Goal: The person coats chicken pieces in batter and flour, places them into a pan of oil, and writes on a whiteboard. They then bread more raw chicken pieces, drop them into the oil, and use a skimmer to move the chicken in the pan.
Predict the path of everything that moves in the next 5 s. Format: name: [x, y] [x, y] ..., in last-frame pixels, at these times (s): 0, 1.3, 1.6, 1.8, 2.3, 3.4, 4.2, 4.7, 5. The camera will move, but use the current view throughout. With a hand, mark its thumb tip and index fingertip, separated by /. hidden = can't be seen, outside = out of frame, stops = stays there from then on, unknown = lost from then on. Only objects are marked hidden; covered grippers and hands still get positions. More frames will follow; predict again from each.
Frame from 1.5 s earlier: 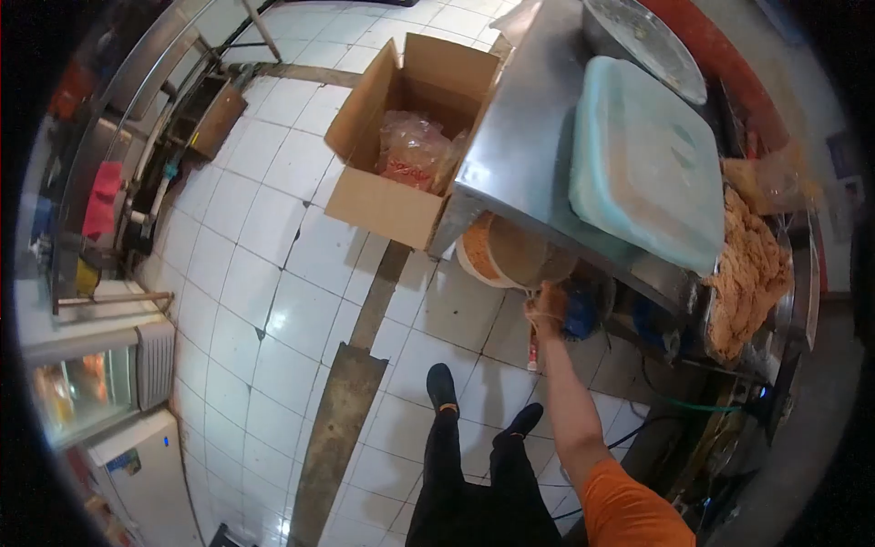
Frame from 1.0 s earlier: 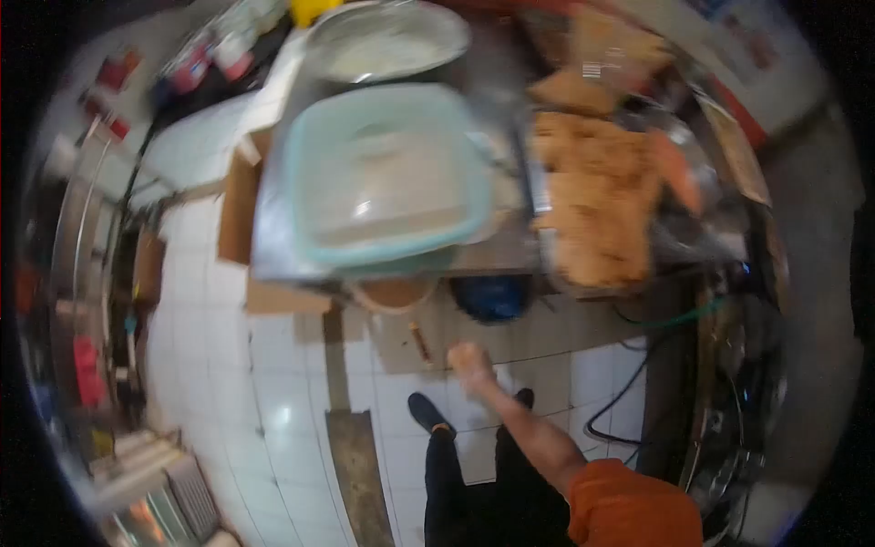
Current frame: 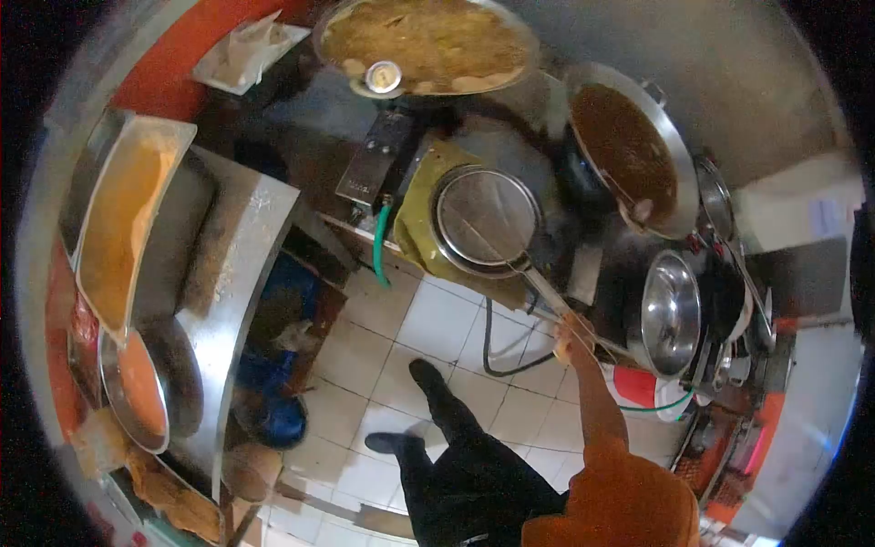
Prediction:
breaded chicken pieces: hidden [176, 464] [176, 464] [176, 464] [168, 459] [139, 446] [646, 171] hidden hidden
breaded chicken pieces: hidden hidden hidden hidden hidden outside [635, 109] [636, 119] hidden
left hand: [378, 536]/[369, 535] outside outside outside outside [153, 540]/[148, 536] [645, 119]/[624, 103] [644, 125]/[632, 113] [498, 241]/[467, 192]
right hand: [569, 318]/[562, 320] [533, 402]/[539, 397] [438, 376]/[436, 375] [270, 458]/[262, 443] [175, 478]/[164, 472] [110, 455]/[108, 419] [654, 180]/[655, 178] [757, 196]/[755, 187] [569, 363]/[553, 342]

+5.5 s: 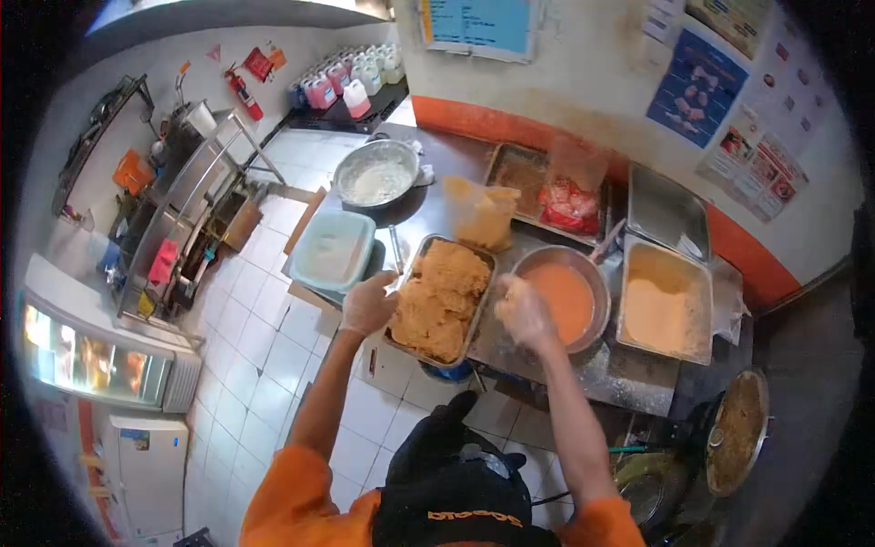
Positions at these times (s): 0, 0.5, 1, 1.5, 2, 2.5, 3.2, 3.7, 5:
breaded chicken pieces: hidden [455, 267] [448, 269] [446, 280] [465, 278] [669, 390] outside hidden hidden
breaded chicken pieces: hidden [411, 297] [407, 298] [405, 286] [405, 281] [554, 319] outside outside hidden
left hand: [399, 291]/[394, 278] [414, 291]/[407, 287] [418, 286]/[408, 286] [401, 291]/[408, 282] [397, 288]/[399, 279] [557, 319]/[548, 309] outside/[717, 545] outside [412, 309]/[398, 302]
right hand: [500, 306]/[499, 289] [455, 271]/[460, 261] [449, 279]/[462, 270] [449, 284]/[456, 275] [466, 265]/[457, 257] [684, 379]/[680, 362] outside outside [464, 279]/[465, 269]

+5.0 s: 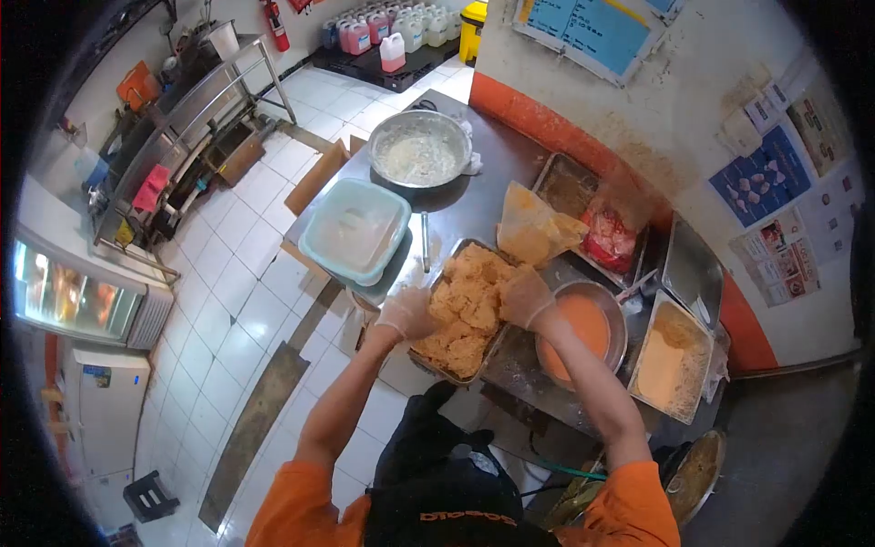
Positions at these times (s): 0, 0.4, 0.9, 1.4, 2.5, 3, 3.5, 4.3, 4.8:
breaded chicken pieces: hidden [499, 280] [469, 268] [468, 269] outside outside hidden hidden hidden
breaded chicken pieces: hidden [443, 314] [415, 315] [403, 321] [669, 546] outside hidden hidden hidden
left hand: [439, 319]/[422, 306] [451, 329]/[436, 311] [417, 328]/[419, 307] [410, 329]/[407, 310] outside/[674, 542] outside outside [438, 312]/[441, 296] [457, 308]/[446, 304]
right hand: [502, 300]/[503, 288] [498, 282]/[510, 272] [468, 266]/[470, 258] [460, 261]/[463, 252] outside outside outside [518, 297]/[519, 289] [502, 285]/[510, 279]

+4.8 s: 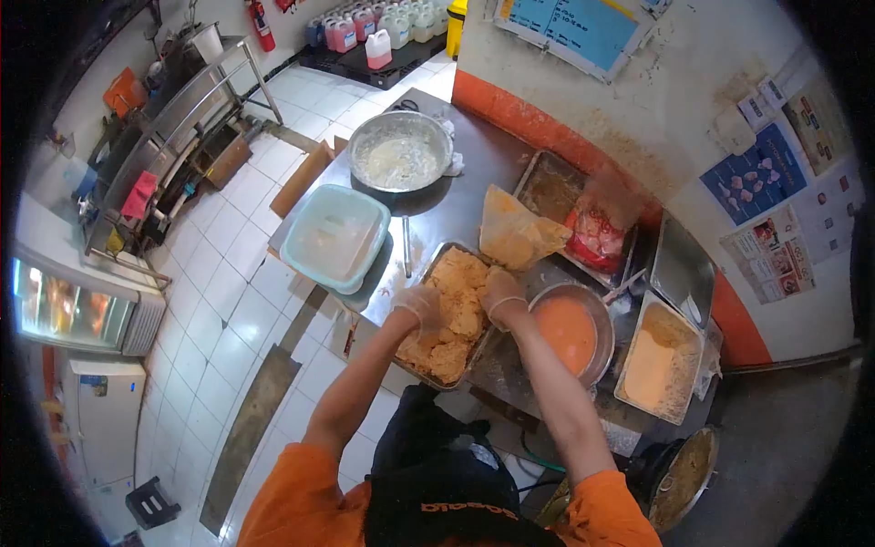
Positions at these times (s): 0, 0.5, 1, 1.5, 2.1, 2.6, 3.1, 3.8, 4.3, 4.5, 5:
breaded chicken pieces: [488, 291] [504, 267] [469, 279] [463, 301] [653, 411] outside outside hidden hidden hidden hidden
breaded chicken pieces: [429, 317] [434, 302] [401, 295] [388, 290] [556, 354] [676, 545] outside hidden hidden hidden hidden
left hand: [439, 314]/[428, 310] [443, 307]/[430, 291] [399, 299]/[393, 284] [388, 290]/[381, 270] [567, 352]/[558, 344] outside/[685, 532] outside outside [445, 360]/[446, 331] [415, 347]/[414, 324] [442, 326]/[424, 315]
right hand: [485, 290]/[493, 283] [498, 266]/[504, 250] [470, 282]/[470, 273] [462, 307]/[467, 305] [647, 424]/[656, 403] outside outside unknown

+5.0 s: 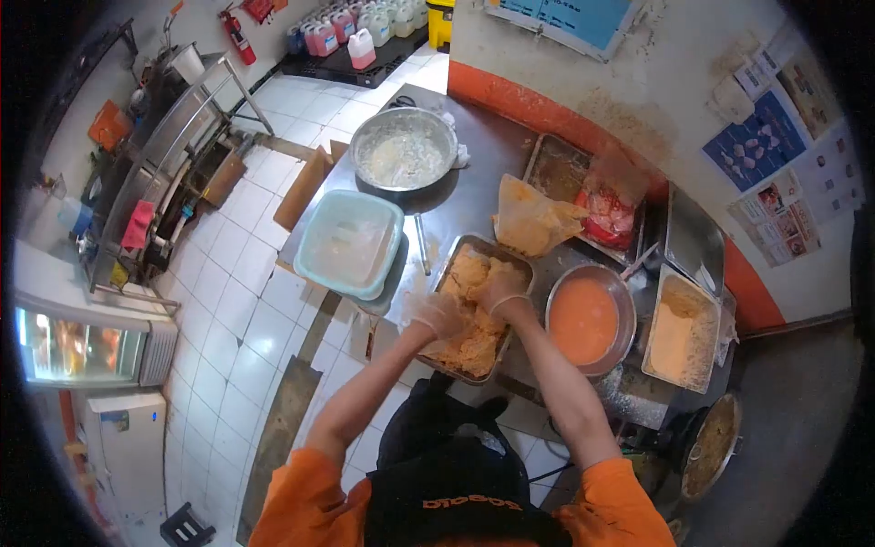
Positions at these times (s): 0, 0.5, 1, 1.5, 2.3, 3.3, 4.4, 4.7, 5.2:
breaded chicken pieces: [477, 280] [503, 280] [594, 318] outside outside hidden hidden hidden hidden
breaded chicken pieces: [448, 331] [445, 309] [487, 288] [704, 485] outside hidden hidden hidden hidden
breaded chicken pieces: hidden hidden hidden hidden hidden hidden [557, 351] [673, 497] outside
breaded chicken pieces: hidden hidden hidden hidden hidden hidden [471, 342] [629, 450] [689, 544]
left hand: [469, 321]/[449, 312] [450, 312]/[449, 304] [497, 297]/[494, 288] [712, 482]/[709, 477] outside [443, 346]/[454, 324] [487, 351]/[470, 337] [632, 456]/[626, 446] [696, 540]/[702, 536]
right hand: [484, 287]/[489, 277] [495, 276]/[498, 265] [590, 330]/[594, 316] outside outside [563, 396]/[562, 373] [584, 381]/[588, 363] [684, 517]/[683, 509] outside

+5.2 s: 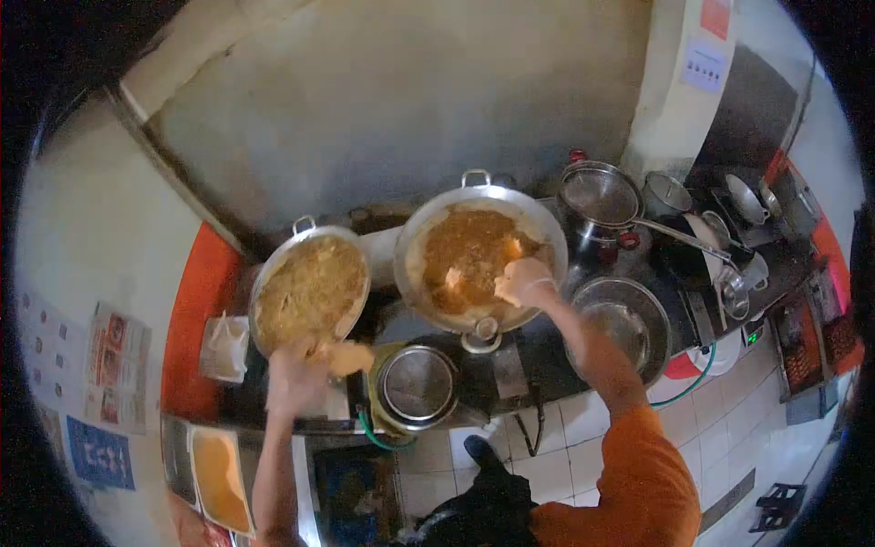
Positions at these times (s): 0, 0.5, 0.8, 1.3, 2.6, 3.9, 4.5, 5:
breaded chicken pieces: [343, 357] [471, 226] [457, 231] hidden hidden hidden hidden hidden
left hand: [326, 358]/[321, 341] [462, 224]/[454, 219] [452, 230]/[449, 220] [286, 505]/[268, 493] outside outside outside outside
right hand: [500, 281]/[512, 282] [550, 324]/[549, 317] [610, 394]/[614, 382] [541, 380]/[552, 380] [226, 544]/[219, 535] outside outside outside

